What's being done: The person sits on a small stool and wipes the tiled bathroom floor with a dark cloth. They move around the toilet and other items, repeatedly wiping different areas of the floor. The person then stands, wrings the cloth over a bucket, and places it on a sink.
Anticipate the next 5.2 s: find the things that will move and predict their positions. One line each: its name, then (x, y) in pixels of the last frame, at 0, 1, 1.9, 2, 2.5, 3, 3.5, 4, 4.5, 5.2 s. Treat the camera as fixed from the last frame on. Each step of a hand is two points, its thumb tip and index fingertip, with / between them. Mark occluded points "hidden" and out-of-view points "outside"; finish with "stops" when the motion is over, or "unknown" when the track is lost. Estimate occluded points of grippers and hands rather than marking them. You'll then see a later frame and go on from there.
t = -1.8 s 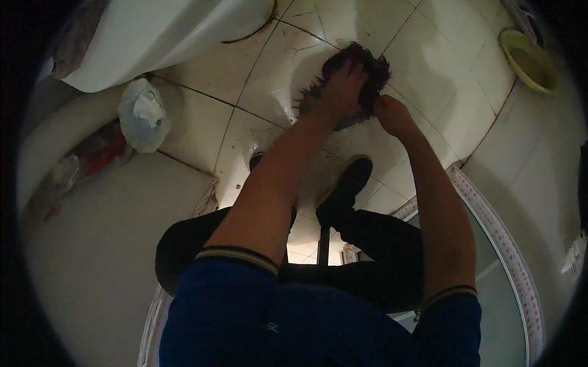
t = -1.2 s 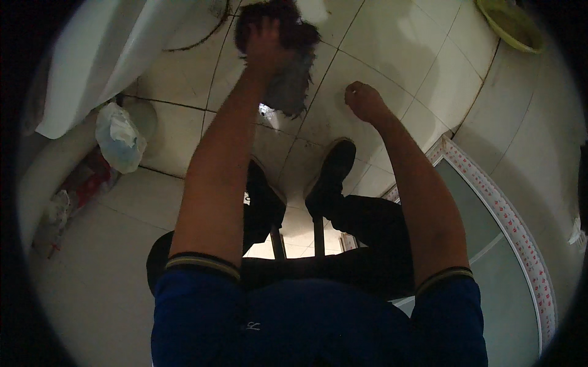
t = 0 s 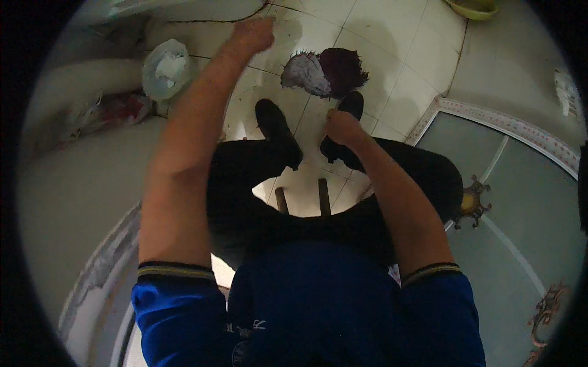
maroon and gray shaggy cloth: (324, 72) (328, 72) (344, 39) (347, 35) (344, 34) (356, 82) (361, 84) (385, 104) (345, 84) (325, 89)
small wooden stool: (303, 204) (303, 204) (303, 204) (303, 204) (303, 204) (303, 204) (303, 204) (303, 204) (303, 204) (299, 216)
left hand: (268, 35)/(270, 20) (246, 49)/(245, 21) (312, 68)/(321, 49) (326, 54)/(332, 36) (352, 50)/(357, 39) (337, 102)/(342, 97) (345, 106)/(346, 96) (328, 72)/(327, 64) (296, 42)/(294, 34) (250, 40)/(244, 32)
right hand: (327, 127)/(330, 122) (341, 101)/(350, 85) (350, 37)/(352, 29) (356, 35)/(356, 22) (356, 40)/(360, 18) (358, 107)/(365, 100) (363, 99)/(372, 97) (385, 120)/(402, 124) (338, 103)/(353, 94) (310, 199)/(311, 195)

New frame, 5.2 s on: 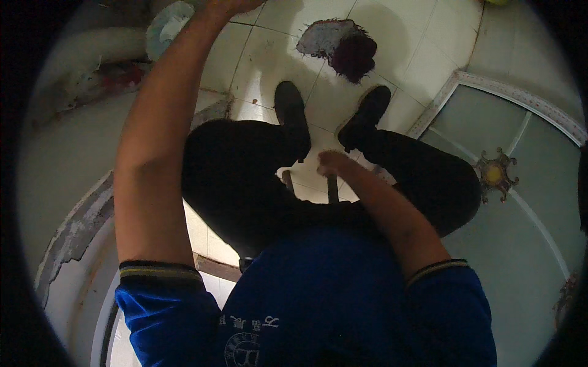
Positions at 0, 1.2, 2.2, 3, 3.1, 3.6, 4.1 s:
maroon and gray shaggy cloth: (338, 48) (338, 48) (335, 55) (295, 38) (280, 42) (267, 52) (320, 62)
small wooden stool: (311, 191) (310, 207) stops
left hand: outside (300, 33)/(298, 18) (349, 59)/(355, 51) (311, 49)/(309, 31) (297, 52)/(291, 33) (274, 55)/(257, 36) (328, 76)/(330, 55)
right hand: (322, 173)/(324, 170) (321, 197)/(322, 195) (393, 123)/(396, 95) (392, 117)/(394, 92) (390, 116)/(391, 91) (384, 119)/(383, 91) (390, 117)/(391, 89)

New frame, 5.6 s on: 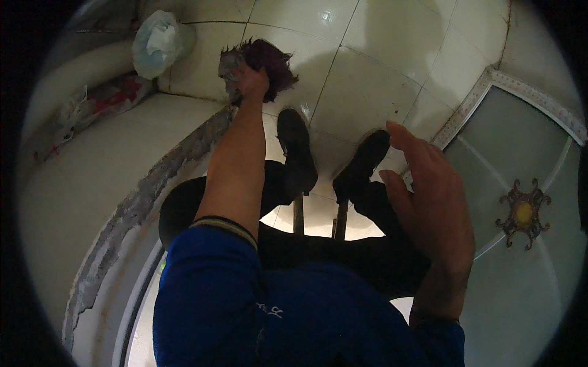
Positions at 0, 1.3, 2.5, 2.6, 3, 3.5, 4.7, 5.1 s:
maroon and gray shaggy cloth: (256, 71) (272, 69) (294, 60) (310, 63) (369, 90) (376, 101) (371, 104) (367, 90)
left hand: (261, 68)/(239, 61) (284, 74)/(252, 67) (304, 69)/(282, 56) (315, 73)/(295, 57) (367, 103)/(365, 81) (368, 89)/(359, 65) (252, 191)/(239, 125) (225, 219)/(206, 132)
right hand: (388, 174)/(397, 127) (392, 185)/(400, 143) (374, 195)/(383, 152) (371, 194)/(378, 150) (362, 207)/(370, 166) (314, 225)/(321, 203) (332, 131)/(339, 120) (337, 103)/(340, 78)

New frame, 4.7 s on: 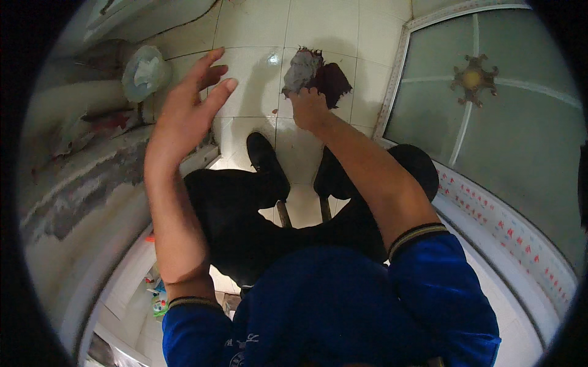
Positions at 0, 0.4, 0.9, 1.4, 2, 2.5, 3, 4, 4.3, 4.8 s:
maroon and gray shaggy cloth: (317, 78) (313, 78) (327, 77) (361, 88) (355, 104) (313, 107) (340, 101) (298, 122) (303, 125) (305, 123)
left hand: (231, 84)/(220, 54) (212, 89)/(198, 63) (196, 90)/(190, 72) (200, 94)/(193, 72) (201, 91)/(192, 69) (206, 91)/(195, 74) (201, 96)/(194, 71) (257, 104)/(251, 91) (274, 111)/(263, 107) (272, 119)/(266, 118)
right hand: (293, 110)/(297, 100) (293, 95)/(290, 75) (312, 78)/(323, 61) (362, 73)/(377, 67) (348, 97)/(371, 96) (300, 107)/(310, 92) (360, 84)/(368, 82) (291, 137)/(299, 109) (300, 138)/(310, 113) (302, 131)/(310, 114)

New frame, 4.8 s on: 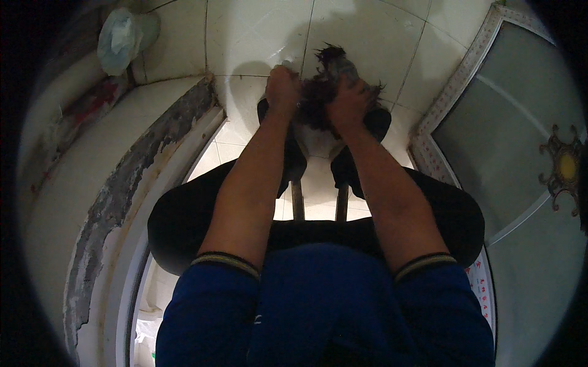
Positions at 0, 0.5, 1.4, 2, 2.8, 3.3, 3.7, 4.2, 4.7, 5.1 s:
maroon and gray shaggy cloth: (338, 88) (318, 54) (314, 111) (308, 207) (304, 288) (277, 216) (253, 164) (233, 111) (269, 157) (333, 172)
small brown scrap of debris: hidden hidden hidden hidden (186, 291) (183, 275) (182, 255) (182, 234) (185, 239) (182, 228)
left hand: (295, 76)/(287, 73) (224, 57)/(222, 58) (262, 20)/(257, 25) (242, 43)/(237, 44) (166, 219)/(167, 199) (178, 212)/(175, 210) (183, 228)/(178, 228) (187, 230)/(180, 230) (184, 225)/(177, 224) (183, 219)/(178, 220)
right hand: (333, 98)/(347, 77) (362, 42)/(374, 24) (312, 107)/(305, 96) (316, 118)/(304, 99) (345, 160)/(344, 145) (336, 121)/(332, 94) (331, 110)/(318, 89) (238, 105)/(224, 92) (320, 124)/(307, 111) (355, 129)/(369, 111)

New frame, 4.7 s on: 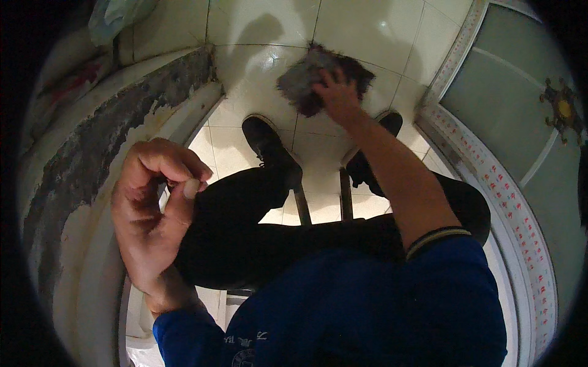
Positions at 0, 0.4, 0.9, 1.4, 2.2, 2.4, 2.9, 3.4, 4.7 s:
maroon and gray shaggy cloth: (324, 80) (378, 91) (332, 79) (395, 88) (322, 106) (360, 88) (379, 97) stops
small wooden stool: (324, 205) (324, 205) (324, 205) (324, 205) (324, 205) (324, 205) (324, 205) (322, 211) (318, 218)
small brown scrap of debris: (201, 185) (187, 171) (172, 155) hidden hidden hidden hidden hidden hidden
left hand: (190, 183)/(181, 178) (188, 177)/(182, 175) (158, 155)/(155, 148) (185, 157)/(179, 152) (175, 177)/(170, 174) (177, 173)/(172, 169) (193, 190)/(191, 186) (232, 197)/(233, 192) (293, 240)/(294, 240)
right hand: (327, 99)/(313, 86) (361, 105)/(374, 86) (320, 99)/(318, 71) (378, 93)/(408, 84) (320, 118)/(328, 102) (357, 102)/(368, 90) (332, 155)/(337, 146) (335, 223)/(335, 210) (294, 233)/(297, 231)

